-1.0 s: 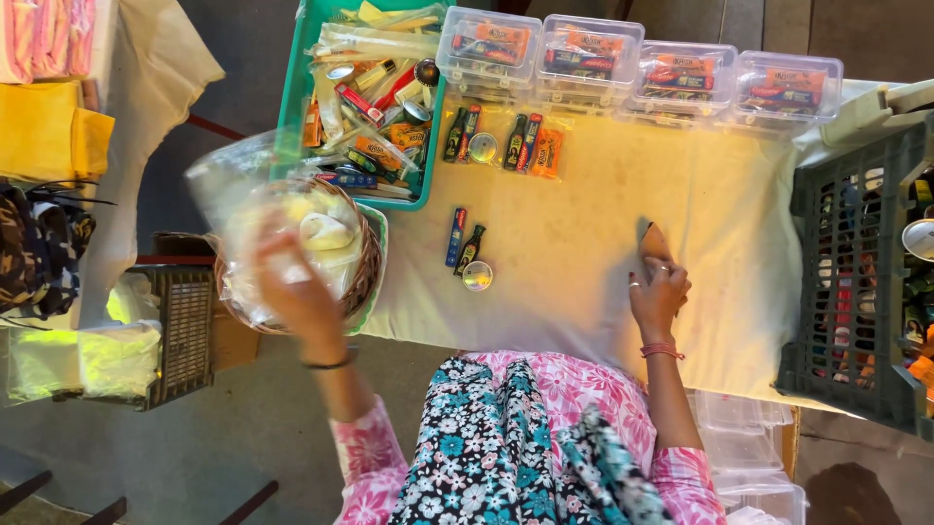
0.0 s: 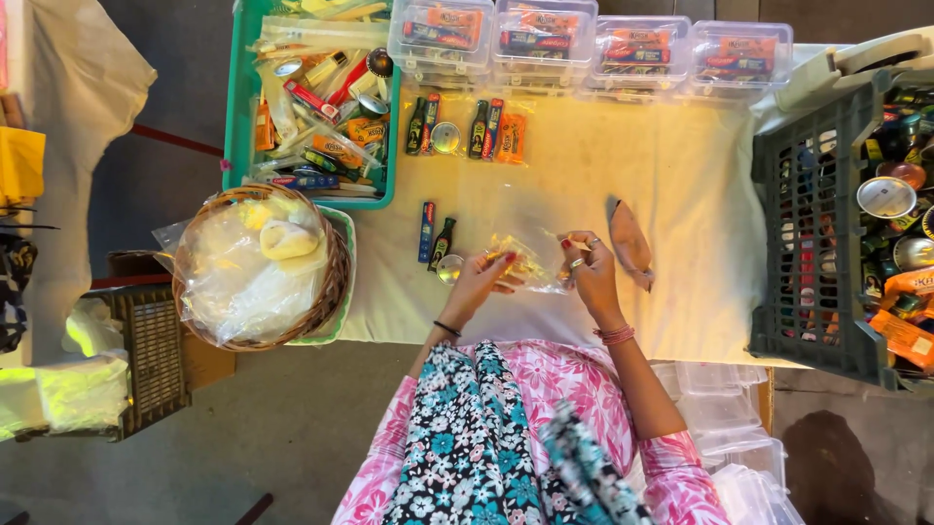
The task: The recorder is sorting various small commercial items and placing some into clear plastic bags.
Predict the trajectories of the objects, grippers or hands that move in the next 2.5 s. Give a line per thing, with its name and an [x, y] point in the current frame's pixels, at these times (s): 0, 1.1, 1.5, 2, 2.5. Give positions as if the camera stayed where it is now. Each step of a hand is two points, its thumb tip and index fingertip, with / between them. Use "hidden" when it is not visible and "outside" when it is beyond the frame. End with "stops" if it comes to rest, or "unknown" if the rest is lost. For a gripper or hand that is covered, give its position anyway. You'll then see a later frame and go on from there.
clear plastic bag: [528, 262] [499, 235] [507, 243] [536, 270] [535, 255]
left hand: [508, 256]/[519, 255] [476, 242]/[484, 247] [485, 249]/[492, 245] [456, 259]/[455, 253] [462, 291]/[455, 266]
right hand: [566, 247]/[564, 241] [570, 253]/[552, 251] [566, 265]/[554, 258] [572, 242]/[573, 232] [559, 254]/[567, 230]

